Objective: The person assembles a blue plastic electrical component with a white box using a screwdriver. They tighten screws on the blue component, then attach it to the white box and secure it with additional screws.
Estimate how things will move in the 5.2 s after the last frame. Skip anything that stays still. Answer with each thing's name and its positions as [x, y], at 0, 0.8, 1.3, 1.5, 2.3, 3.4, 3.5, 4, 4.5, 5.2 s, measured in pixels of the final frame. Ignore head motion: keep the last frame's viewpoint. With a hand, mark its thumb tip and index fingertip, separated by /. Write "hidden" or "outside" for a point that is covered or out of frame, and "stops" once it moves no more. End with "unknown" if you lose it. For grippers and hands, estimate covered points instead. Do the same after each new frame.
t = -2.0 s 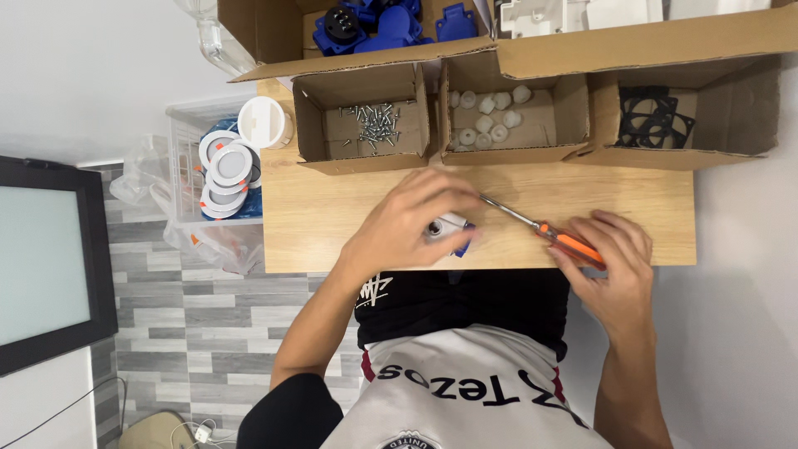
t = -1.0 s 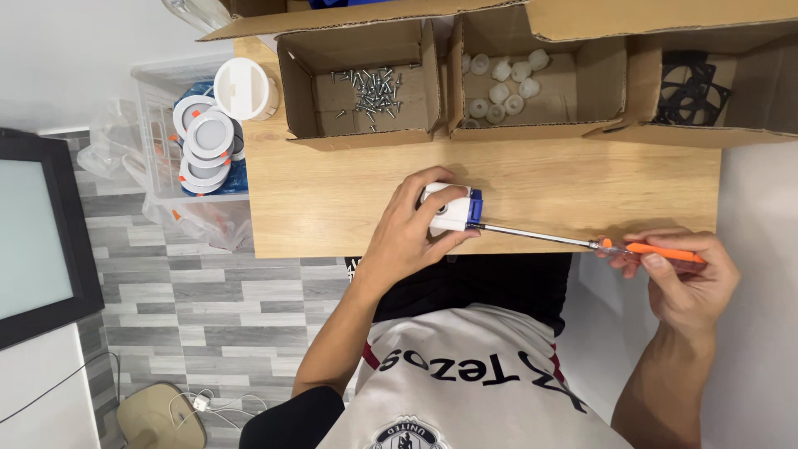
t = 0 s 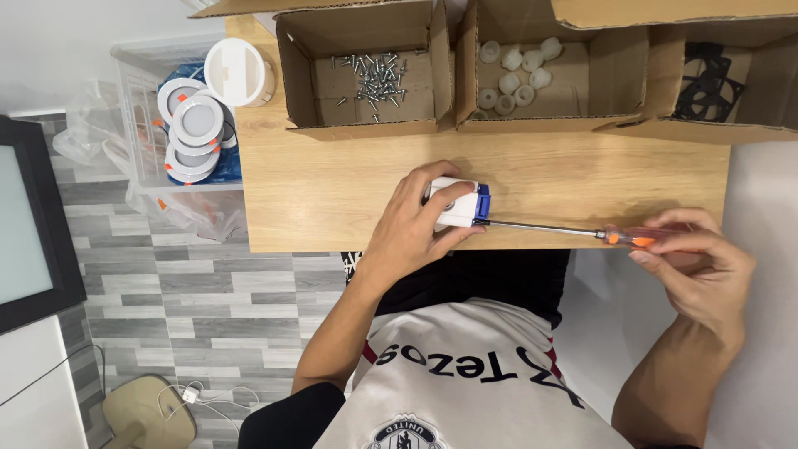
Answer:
orange-handled screwdriver: [608, 234] [608, 231] [610, 233] [611, 231] [607, 239] [615, 236] [611, 238] [610, 236] [623, 249] [654, 216]
left hand: [482, 228]/[470, 185] [481, 230]/[468, 186] [482, 229]/[468, 186] [482, 229]/[468, 184] [482, 227]/[467, 184] [482, 227]/[468, 184] [482, 227]/[468, 183] [484, 227]/[470, 183] [492, 243]/[488, 215] [431, 117]/[402, 72]
right hand: [634, 258]/[653, 251] [637, 256]/[667, 211] [646, 248]/[668, 232] [637, 254]/[671, 219] [667, 228]/[644, 230] [650, 261]/[678, 240] [655, 267]/[655, 224] [655, 259]/[659, 224] [661, 275]/[678, 279] [705, 241]/[726, 227]

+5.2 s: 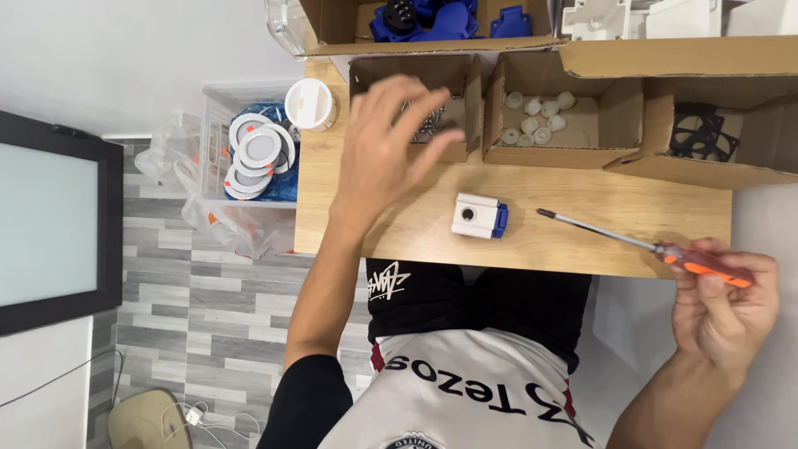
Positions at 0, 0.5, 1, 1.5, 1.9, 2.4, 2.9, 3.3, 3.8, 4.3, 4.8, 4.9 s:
orange-handled screwdriver: [661, 251] [659, 259] [641, 256] [628, 258] [627, 257] [624, 261] [620, 259] [616, 261] [613, 259] [617, 257] stops
left hand: [464, 139]/[445, 104] [497, 235]/[495, 190] [507, 246]/[504, 212] [503, 244]/[503, 218] [504, 245]/[502, 218] [503, 246]/[502, 220] [501, 246]/[501, 221] [496, 238]/[502, 220] stops
right hand: [709, 275]/[728, 263] [739, 264]/[732, 261] [716, 263]/[717, 257] [697, 262]/[699, 256] [697, 258]/[696, 255] [691, 259]/[681, 265] [656, 281]/[674, 274] [668, 261]/[663, 257] [662, 258]/[653, 248] [659, 280]/[672, 248] [659, 283]/[688, 255] [661, 286]/[693, 245]

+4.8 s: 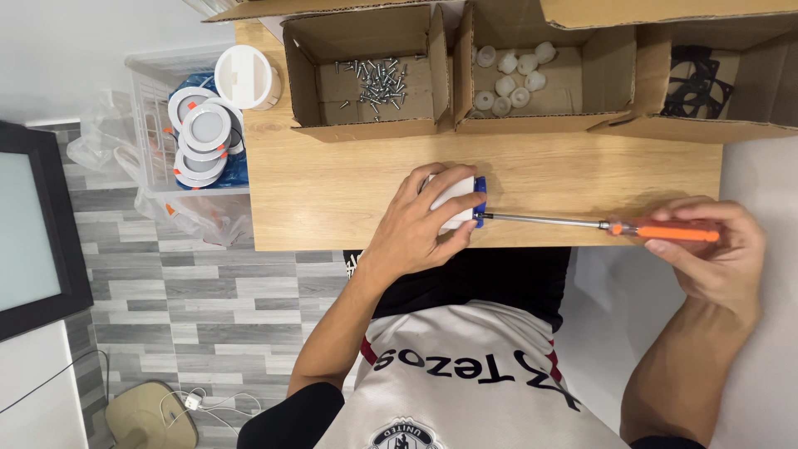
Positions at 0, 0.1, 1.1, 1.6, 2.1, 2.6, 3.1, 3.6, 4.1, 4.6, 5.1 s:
orange-handled screwdriver: [611, 226] [609, 224] [608, 227] [607, 224] [619, 222] [609, 223] [604, 224] [614, 222] [649, 213] [638, 212] [619, 211]
left hand: [474, 218]/[481, 199] [474, 219]/[482, 198] [474, 219]/[480, 197] [475, 219]/[481, 197] [471, 217]/[479, 198] [476, 211]/[474, 210] [468, 215]/[473, 212] [474, 211]/[470, 214] [436, 144]/[428, 139] [479, 243]/[466, 173] [480, 215]/[472, 183]
right hand: [648, 247]/[680, 216] [652, 251]/[687, 207] [665, 218]/[648, 221] [660, 237]/[648, 206] [665, 244]/[677, 243] [651, 245]/[663, 243] [650, 240]/[657, 233] [665, 242]/[679, 235] [704, 234]/[722, 225] [709, 221]/[700, 211] [692, 216]/[682, 210]

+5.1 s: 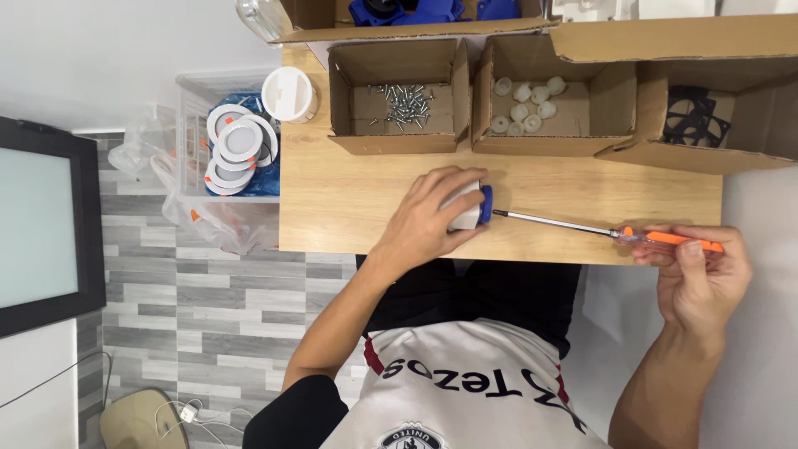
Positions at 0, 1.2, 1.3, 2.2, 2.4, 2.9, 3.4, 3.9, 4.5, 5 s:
orange-handled screwdriver: [621, 233] [613, 254] [615, 253] [605, 252] [606, 246] [608, 240] [610, 238] [606, 245] [606, 245] [610, 250]
white box with blue socket: [466, 206] [470, 217] [470, 216] [469, 220] [470, 221] [470, 225] [469, 230] [471, 232] [478, 235] [478, 238]
left hand: [489, 225]/[483, 195] [486, 236]/[490, 219] [487, 236]/[489, 219] [484, 237]/[489, 222] [486, 238]/[490, 222] [486, 243]/[490, 228] [486, 248]/[491, 231] [488, 251]/[493, 231] [492, 250]/[498, 233] [493, 252]/[500, 235]
right hand: [689, 239]/[680, 235] [679, 255]/[675, 249] [680, 255]/[675, 249] [648, 263]/[658, 250] [635, 268]/[652, 251] [643, 258]/[660, 248] [657, 235]/[655, 232] [661, 240]/[644, 238] [655, 241]/[648, 235] [648, 264]/[660, 238]

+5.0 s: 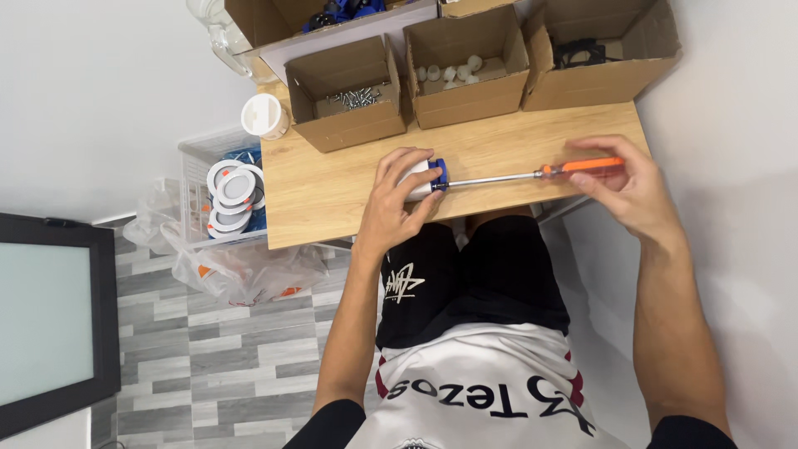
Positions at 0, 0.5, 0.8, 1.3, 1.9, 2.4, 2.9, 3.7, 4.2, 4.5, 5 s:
orange-handled screwdriver: [544, 173] [545, 173] [546, 192] [546, 193] [552, 192] [566, 200] [571, 190] [572, 175] [568, 186] [567, 201] [557, 203]
left hand: [440, 190]/[440, 172] [437, 186]/[438, 170] [431, 184]/[436, 169] [427, 184]/[432, 170] [431, 182]/[431, 175] [436, 182]/[431, 186] [376, 100]/[369, 96] [443, 194]/[426, 157] [447, 195]/[435, 163] [447, 202]/[440, 178] [442, 205]/[439, 185]
right hand: [577, 175]/[578, 150] [576, 184]/[579, 156] [584, 178]/[582, 175] [582, 179]/[577, 173] [589, 185]/[589, 171] [600, 208]/[614, 200] [610, 202]/[625, 191] [620, 175]/[624, 168] [618, 180]/[622, 178] [615, 195]/[618, 191] [603, 195]/[607, 193]

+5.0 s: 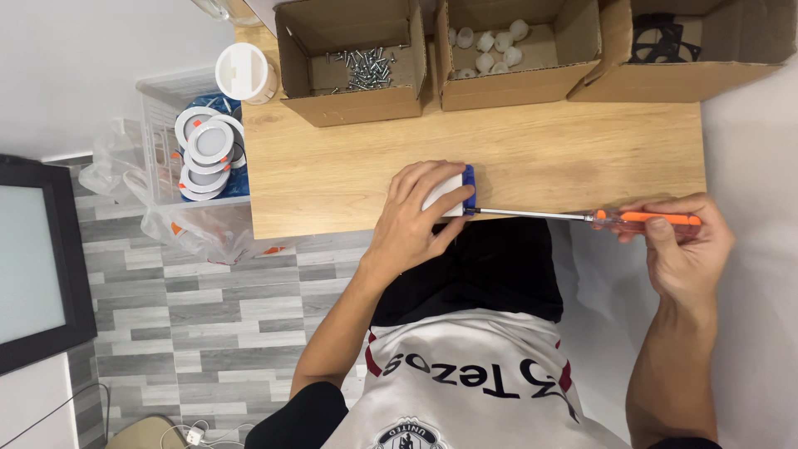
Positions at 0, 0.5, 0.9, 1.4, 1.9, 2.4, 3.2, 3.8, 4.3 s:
right hand: [656, 219]/[657, 214] [639, 219]/[639, 212] [627, 232]/[645, 217] [636, 221]/[632, 211] [638, 215]/[626, 200] [628, 229]/[645, 224] [631, 225]/[639, 214] [636, 223]/[632, 212] [639, 216]/[627, 202]

